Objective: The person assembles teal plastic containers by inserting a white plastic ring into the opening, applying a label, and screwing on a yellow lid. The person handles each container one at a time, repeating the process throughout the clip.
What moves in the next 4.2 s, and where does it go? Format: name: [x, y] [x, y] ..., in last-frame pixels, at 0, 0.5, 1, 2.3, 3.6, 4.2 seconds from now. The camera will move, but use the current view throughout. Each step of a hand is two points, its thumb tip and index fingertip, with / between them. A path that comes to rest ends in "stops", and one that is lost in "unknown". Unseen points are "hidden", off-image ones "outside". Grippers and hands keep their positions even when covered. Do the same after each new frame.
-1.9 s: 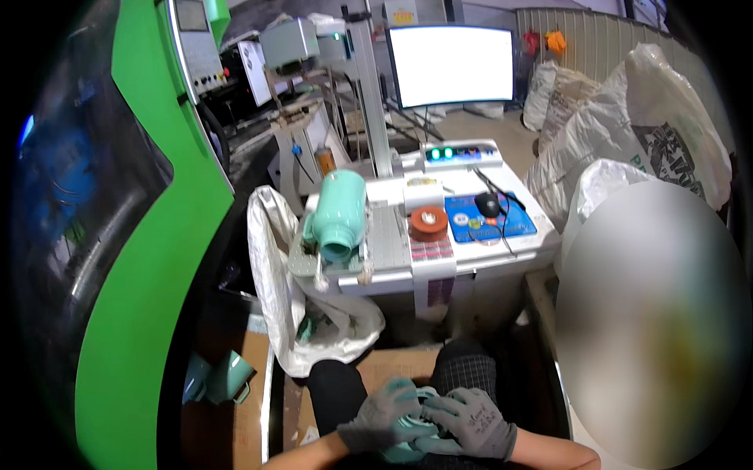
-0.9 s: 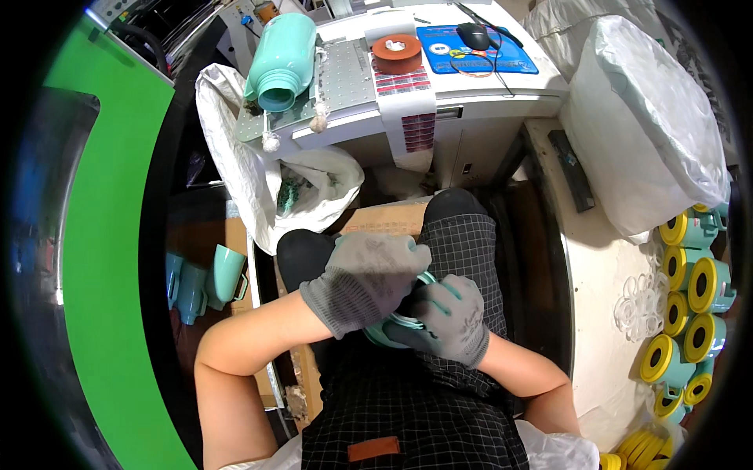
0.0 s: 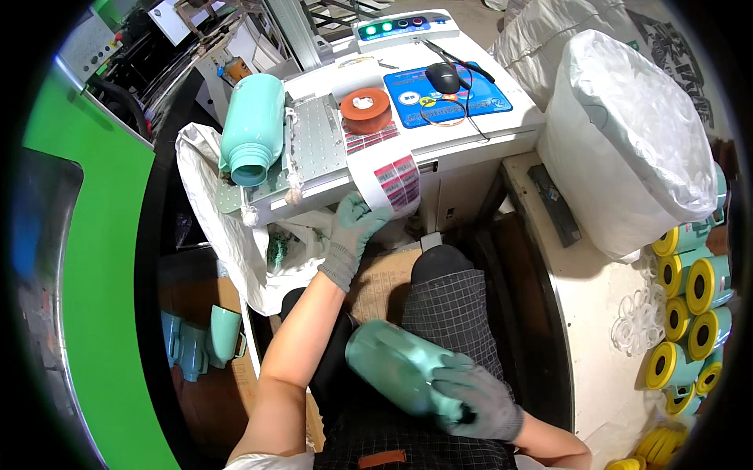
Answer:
teal container with handle: [402, 369] [414, 365] [378, 334] [406, 163] [253, 130] [253, 130]
teal container with handle: [253, 127] [253, 127] [253, 127] [210, 200] [381, 376] [415, 384]
red and white barcode label: hidden [376, 176] [326, 315] [368, 121] hidden hidden
left hand: [386, 207]/[372, 187] [382, 182]/[372, 168] [311, 322]/[320, 319] [256, 245]/[220, 222] [337, 347]/[328, 302] [361, 333]/[358, 288]
right hand: [440, 420]/[436, 388] [455, 424]/[470, 354] [418, 393]/[416, 359] [443, 261]/[442, 212] [579, 333]/[607, 317] [632, 435]/[642, 435]

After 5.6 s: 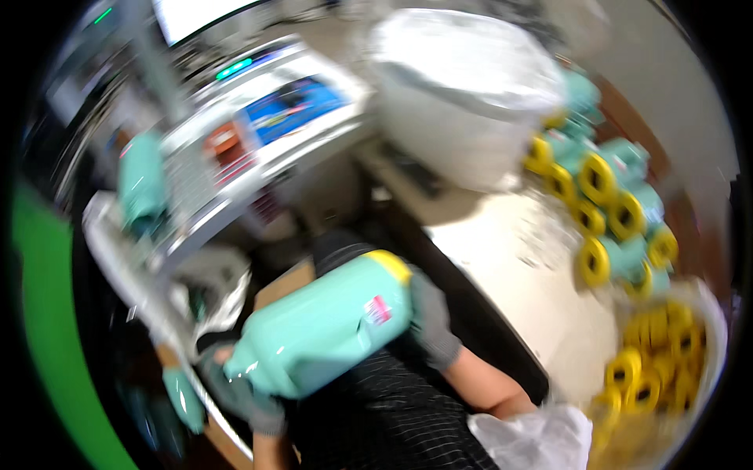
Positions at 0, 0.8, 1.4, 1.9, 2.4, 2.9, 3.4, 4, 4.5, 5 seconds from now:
teal container with handle: [320, 329] [684, 249] hidden hidden [684, 273] stops
teal container with handle: [185, 397] [185, 397] [185, 397] [192, 387] [170, 376] [301, 373] [273, 385] [268, 370] [253, 375] [322, 365]
yellow lid with black center: [391, 266] [664, 257] hidden hidden [672, 279] stops
left hand: [233, 365]/[235, 348] [375, 335]/[350, 295] [209, 381]/[202, 389] [204, 408]/[206, 401] [202, 405]/[181, 404] [394, 376]/[368, 313] [361, 385]/[328, 338] [327, 373]/[287, 325] [337, 386]/[320, 358] [336, 380]/[314, 337]
right hand: [408, 278]/[389, 271] [686, 250]/[685, 239] [350, 352]/[340, 343] [329, 363]/[323, 356] [347, 297]/[345, 271] [396, 367]/[396, 358] [349, 376]/[332, 366] [412, 285]/[415, 256] [230, 449]/[182, 425] [453, 280]/[448, 268]

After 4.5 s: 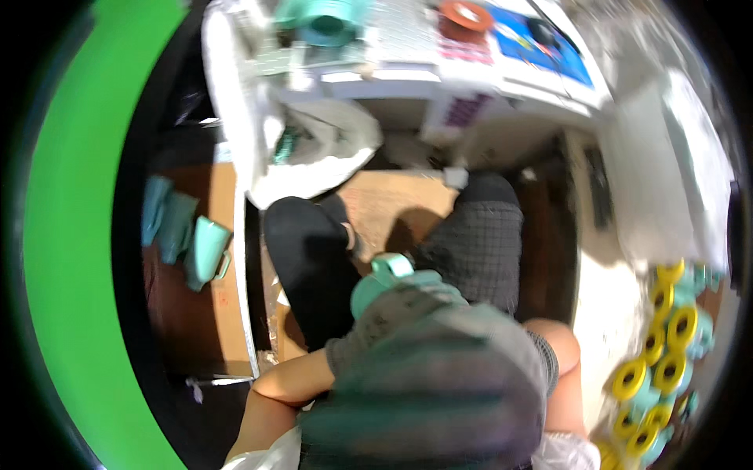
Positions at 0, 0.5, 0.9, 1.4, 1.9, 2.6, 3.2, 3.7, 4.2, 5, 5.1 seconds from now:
teal container with handle: [394, 288] [472, 315] [480, 316] [467, 306] [441, 304] [496, 323] [543, 265] [529, 260] [521, 266] [538, 259] [545, 254]
white plastic ring: hidden hidden [610, 288] [459, 288] [431, 298] hidden hidden hidden hidden hidden hidden
red and white barcode label: hidden hidden hidden hidden hidden hidden hidden [449, 98] [450, 127] [543, 212] [553, 208]
strip of red labels: [459, 103] [459, 103] [459, 103] [459, 103] [459, 103] [459, 103] [445, 90] [455, 91] stops
left hand: [448, 336]/[462, 303] [441, 326]/[471, 279] [452, 321]/[487, 272] [447, 325]/[449, 299] [415, 302]/[428, 273] [472, 326]/[481, 274] [441, 120]/[428, 109] [447, 105]/[432, 71] [447, 144]/[440, 134] [382, 146]/[353, 112] [365, 124]/[334, 84]
right hand: [401, 425]/[344, 385] [578, 305]/[582, 293] [613, 298]/[616, 297] [453, 334]/[467, 306] [419, 334]/[436, 315] [502, 346]/[531, 323] [532, 341]/[579, 305] [508, 341]/[561, 300] [492, 338]/[554, 309] [524, 335]/[574, 300] [533, 335]/[581, 300]

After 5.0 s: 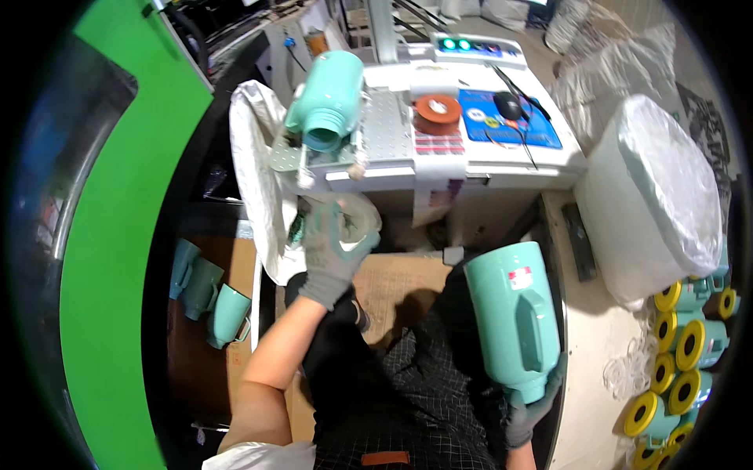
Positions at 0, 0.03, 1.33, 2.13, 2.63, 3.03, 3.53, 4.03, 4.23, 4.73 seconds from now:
teal container with handle: [329, 99] [329, 99] [343, 359] [414, 390] [461, 401] [342, 252] [373, 267] [369, 274] [359, 281] [398, 303]
teal container with handle: [514, 320] [520, 315] [318, 94] [325, 98] stops
yellow lid with black center: hidden hidden hidden hidden hidden hidden hidden hidden [651, 440] [500, 350]
red and white barcode label: hidden hidden hidden hidden hidden [335, 235] [397, 244] [404, 256] [394, 261] [392, 291]
left hand: [375, 236]/[351, 209] [361, 218]/[334, 187] [369, 371]/[352, 319] [417, 374]/[418, 325] [383, 343]/[383, 303] [229, 241]/[244, 223] [266, 253]/[277, 238] [273, 262]/[282, 247] [272, 274]/[277, 257] [313, 305]/[304, 280]
right hand: [507, 389]/[560, 352] [515, 387]/[567, 351] [322, 161]/[312, 119] [506, 358]/[522, 340] [569, 382]/[587, 373] outside outside [642, 438]/[644, 446] [649, 444]/[651, 442] [526, 350]/[535, 339]

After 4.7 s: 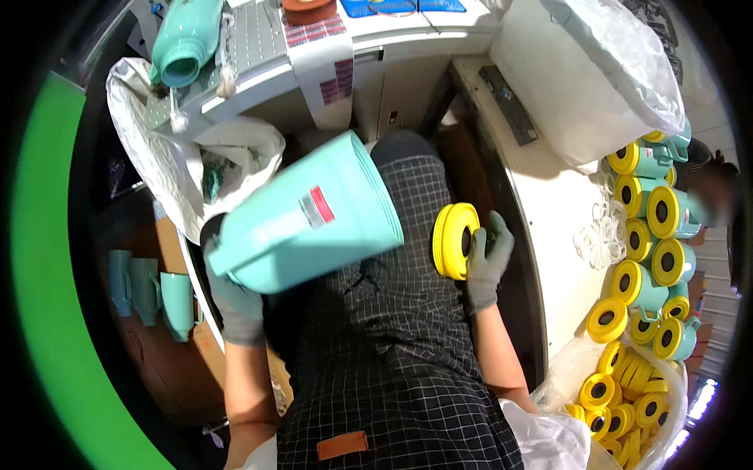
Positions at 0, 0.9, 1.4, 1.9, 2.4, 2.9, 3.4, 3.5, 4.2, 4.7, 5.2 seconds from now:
teal container with handle: [308, 217] [359, 257] [377, 257] [719, 281] [715, 287] [711, 292] [707, 298] stops
teal container with handle: [178, 305] [178, 305] [178, 305] [178, 305] [178, 305] [168, 307] [157, 309] [155, 310] [347, 288] [310, 277] [325, 313]
yellow lid with black center: [456, 241] [448, 239] [461, 198] [681, 288] [684, 294] [688, 301] [691, 307] stops
red and white barcode label: [315, 207] [367, 232] [433, 274] [670, 281] hidden hidden hidden hidden hidden hidden hidden
left hand: [237, 253]/[220, 230] [279, 260]/[294, 245] [268, 286]/[261, 261] [407, 289]/[395, 213] [348, 232]/[310, 193] [197, 274]/[181, 275] [165, 301]/[153, 300] [160, 323]/[149, 318] [420, 315]/[422, 245] [360, 297]/[325, 231] [369, 344]/[340, 282]
right hand: [485, 235]/[491, 221] [433, 302]/[449, 228] [458, 212]/[440, 213] [660, 266]/[674, 273] [627, 227]/[640, 226] [517, 187]/[520, 172] [367, 243]/[365, 219] [353, 244]/[350, 213] [431, 303]/[428, 279] [489, 292]/[482, 278] [306, 192]/[308, 152]

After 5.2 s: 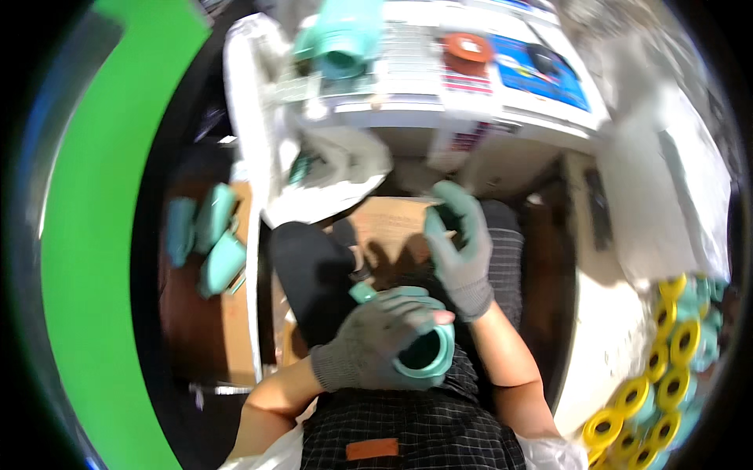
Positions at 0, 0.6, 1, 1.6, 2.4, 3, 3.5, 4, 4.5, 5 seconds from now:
teal container with handle: [412, 335] [444, 316] [453, 319] [419, 313] [420, 317] [523, 285] [528, 276] [513, 281] [520, 284] [536, 277]
white plastic ring: hidden [614, 342] [558, 276] [414, 287] hidden hidden hidden hidden hidden hidden
red and white barcode label: hidden hidden hidden hidden hidden hidden hidden [453, 149] [503, 251] [538, 239]
left hand: [433, 371]/[439, 314] [438, 327]/[455, 278] [440, 323]/[453, 252] [418, 308]/[404, 291] [420, 283]/[423, 268] [454, 193]/[430, 162] [451, 157]/[432, 122] [447, 159]/[443, 148] [495, 248]/[496, 248] [390, 172]/[364, 136]
right hand: [426, 229]/[439, 196] [603, 349]/[610, 346] [548, 300]/[553, 290] [399, 332]/[419, 304] [405, 332]/[426, 312] [568, 352]/[555, 327] [522, 353]/[565, 321] [497, 356]/[553, 329] [494, 359]/[552, 334] [533, 347]/[571, 322]

